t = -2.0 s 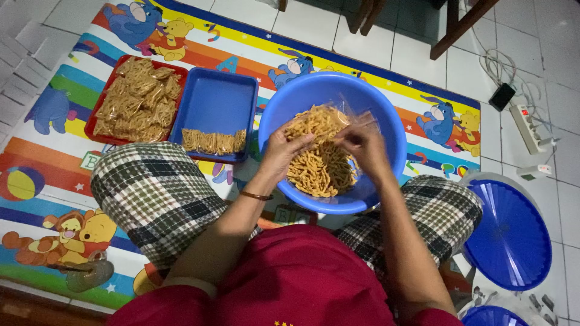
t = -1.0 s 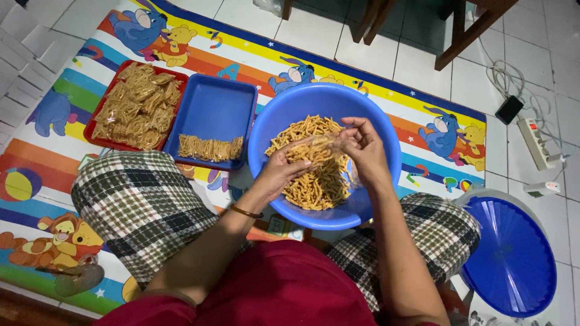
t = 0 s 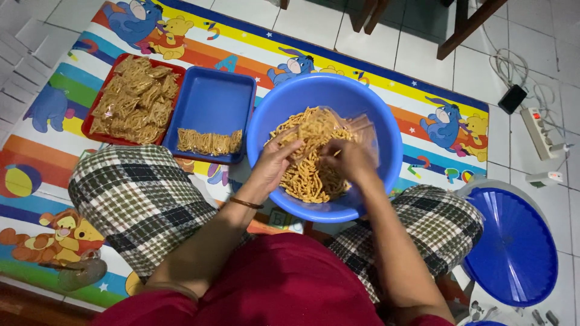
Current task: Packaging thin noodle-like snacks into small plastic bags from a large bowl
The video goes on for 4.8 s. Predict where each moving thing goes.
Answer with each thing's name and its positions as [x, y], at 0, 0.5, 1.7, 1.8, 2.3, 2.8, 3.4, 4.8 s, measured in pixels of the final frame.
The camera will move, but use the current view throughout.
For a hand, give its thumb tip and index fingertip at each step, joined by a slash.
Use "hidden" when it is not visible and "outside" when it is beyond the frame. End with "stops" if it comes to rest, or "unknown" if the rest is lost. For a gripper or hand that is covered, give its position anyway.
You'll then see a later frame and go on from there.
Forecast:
clear plastic bag filled with snack sticks: [313, 129] [323, 143] [325, 156] [322, 158] [322, 163] [317, 165] [314, 165] [324, 154]
left hand: [300, 144]/[299, 127] [313, 160]/[312, 142] [318, 178]/[313, 149] [318, 179]/[315, 149] [319, 183]/[320, 157] [323, 177]/[322, 161] [316, 168]/[317, 155] [316, 183]/[318, 151]
right hand: [326, 162]/[327, 157] [363, 132]/[365, 128] [366, 132]/[373, 124] [351, 136]/[358, 126] [344, 145]/[348, 135] [331, 153]/[333, 134] [339, 138]/[316, 132] [378, 121]/[382, 117]

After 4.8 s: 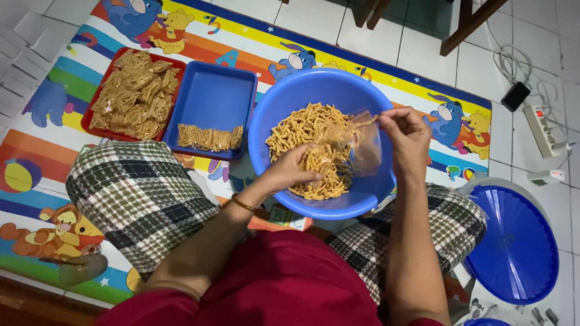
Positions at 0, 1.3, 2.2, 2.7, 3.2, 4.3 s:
clear plastic bag filled with snack sticks: [324, 150] [319, 164] [317, 138] [305, 139] [299, 151] [304, 183]
left hand: [316, 180]/[318, 148] [318, 171]/[322, 154] [321, 160]/[320, 147] [304, 145]/[307, 140] [305, 181]/[305, 156] [315, 188]/[318, 174]
right hand: [380, 117]/[384, 113] [337, 152]/[333, 153] [339, 121]/[341, 119] [342, 158]/[344, 148] [353, 153]/[351, 146] [328, 163]/[320, 155]

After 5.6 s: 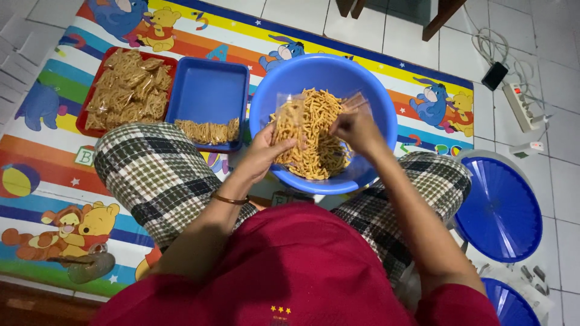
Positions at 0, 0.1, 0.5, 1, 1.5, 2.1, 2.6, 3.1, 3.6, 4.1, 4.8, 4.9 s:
clear plastic bag filled with snack sticks: [289, 127] [291, 129] [300, 141] [313, 158] [314, 161] [310, 169] [314, 181] [312, 188] [304, 197] [302, 198] [305, 185] [308, 179]
left hand: [297, 144]/[293, 124] [297, 144]/[294, 126] [291, 128]/[308, 126] [314, 178]/[320, 150] [317, 179]/[325, 153] [317, 180]/[326, 157] [322, 193]/[328, 173] [318, 196]/[324, 178] [312, 198]/[315, 184] [308, 193]/[310, 185] [311, 173]/[317, 163] [314, 163]/[319, 152]
right hand: [331, 134]/[332, 132] [327, 142]/[331, 138] [331, 144]/[337, 141] [349, 130]/[346, 126] [343, 129]/[344, 127] [322, 149]/[323, 139] [329, 159]/[333, 150] [327, 168]/[332, 174] [307, 181]/[310, 190] [302, 192]/[304, 194] [306, 154]/[313, 162] [304, 143]/[310, 156]

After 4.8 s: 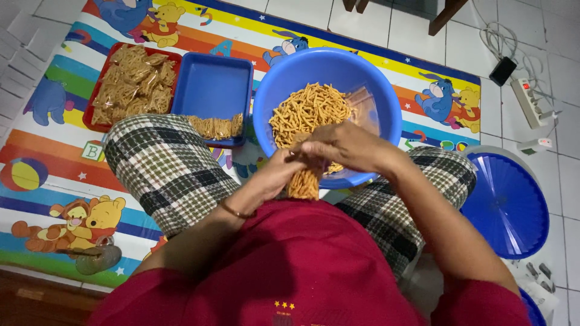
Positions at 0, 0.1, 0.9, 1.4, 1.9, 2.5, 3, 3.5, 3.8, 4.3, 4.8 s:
clear plastic bag filled with snack sticks: [304, 178] [307, 173] [307, 180] [313, 183] [320, 184] [328, 183] [312, 188] [316, 193] [319, 194] [317, 191] [314, 178]
left hand: [311, 167]/[317, 157] [314, 157]/[319, 146] [316, 155]/[321, 142] [313, 164]/[317, 145] [314, 165]/[329, 151] [321, 161]/[319, 162] [317, 168]/[314, 169] [314, 175]/[322, 173] [312, 182]/[324, 181] [302, 174]/[309, 186] [307, 171]/[297, 164]
right hand: [304, 146]/[312, 156] [302, 136]/[309, 149] [335, 139]/[335, 133] [323, 143]/[332, 145] [376, 130]/[384, 131] [437, 176]/[449, 157] [320, 173]/[320, 166] [325, 181]/[324, 175] [330, 180]/[328, 181] [332, 179]/[328, 186] [335, 196]/[331, 157]

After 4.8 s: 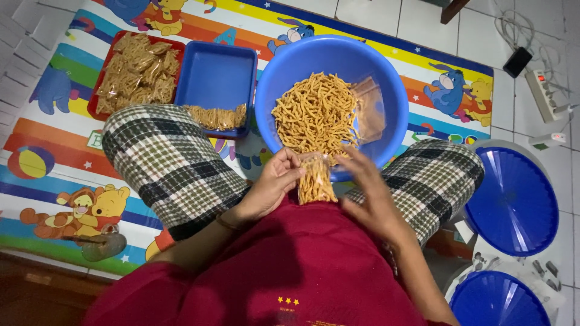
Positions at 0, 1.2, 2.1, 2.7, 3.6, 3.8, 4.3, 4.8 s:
clear plastic bag filled with snack sticks: [315, 181] [213, 103] [214, 115] stops
left hand: [310, 170]/[299, 163] [213, 110]/[211, 110] [207, 97]/[200, 86] [299, 52]/[308, 47] [303, 105]/[310, 101] [311, 102]/[318, 98] [334, 97]/[338, 69] [358, 100]/[361, 82]
right hand: [338, 196]/[334, 156] [407, 106]/[426, 80] [372, 98]/[365, 76] [363, 111]/[370, 85] [384, 91]/[384, 88] [371, 93]/[370, 94] [368, 103]/[375, 89] [377, 102]/[389, 87]

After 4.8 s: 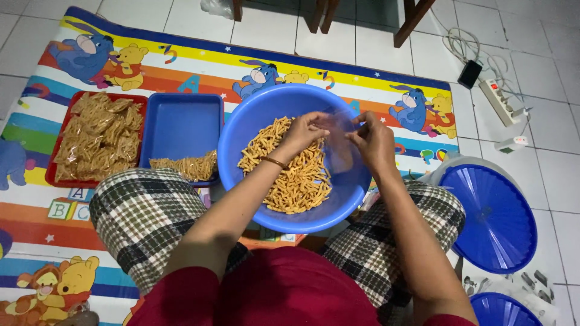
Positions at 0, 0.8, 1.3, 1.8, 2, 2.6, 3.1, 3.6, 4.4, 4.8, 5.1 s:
empty clear plastic bag: hidden [337, 139] [338, 137] [334, 137] [330, 139] [306, 156] [303, 155] [298, 149] [276, 130] [284, 149] [287, 155]
left hand: [328, 136]/[328, 118] [320, 125]/[323, 116] [321, 126]/[321, 124] [328, 123]/[326, 117] [324, 131]/[324, 111] [297, 154]/[303, 146] [301, 152]/[298, 128] [293, 151]/[291, 148] [258, 130]/[265, 131] [277, 149]/[280, 150] [277, 151]/[281, 155]
right hand: [346, 138]/[354, 124] [352, 134]/[356, 131] [351, 133]/[352, 129] [339, 133]/[343, 130] [331, 135]/[336, 125] [315, 136]/[313, 141] [307, 137]/[310, 136] [310, 129]/[304, 121] [310, 196]/[306, 170] [301, 197]/[308, 173] [296, 199]/[307, 171]

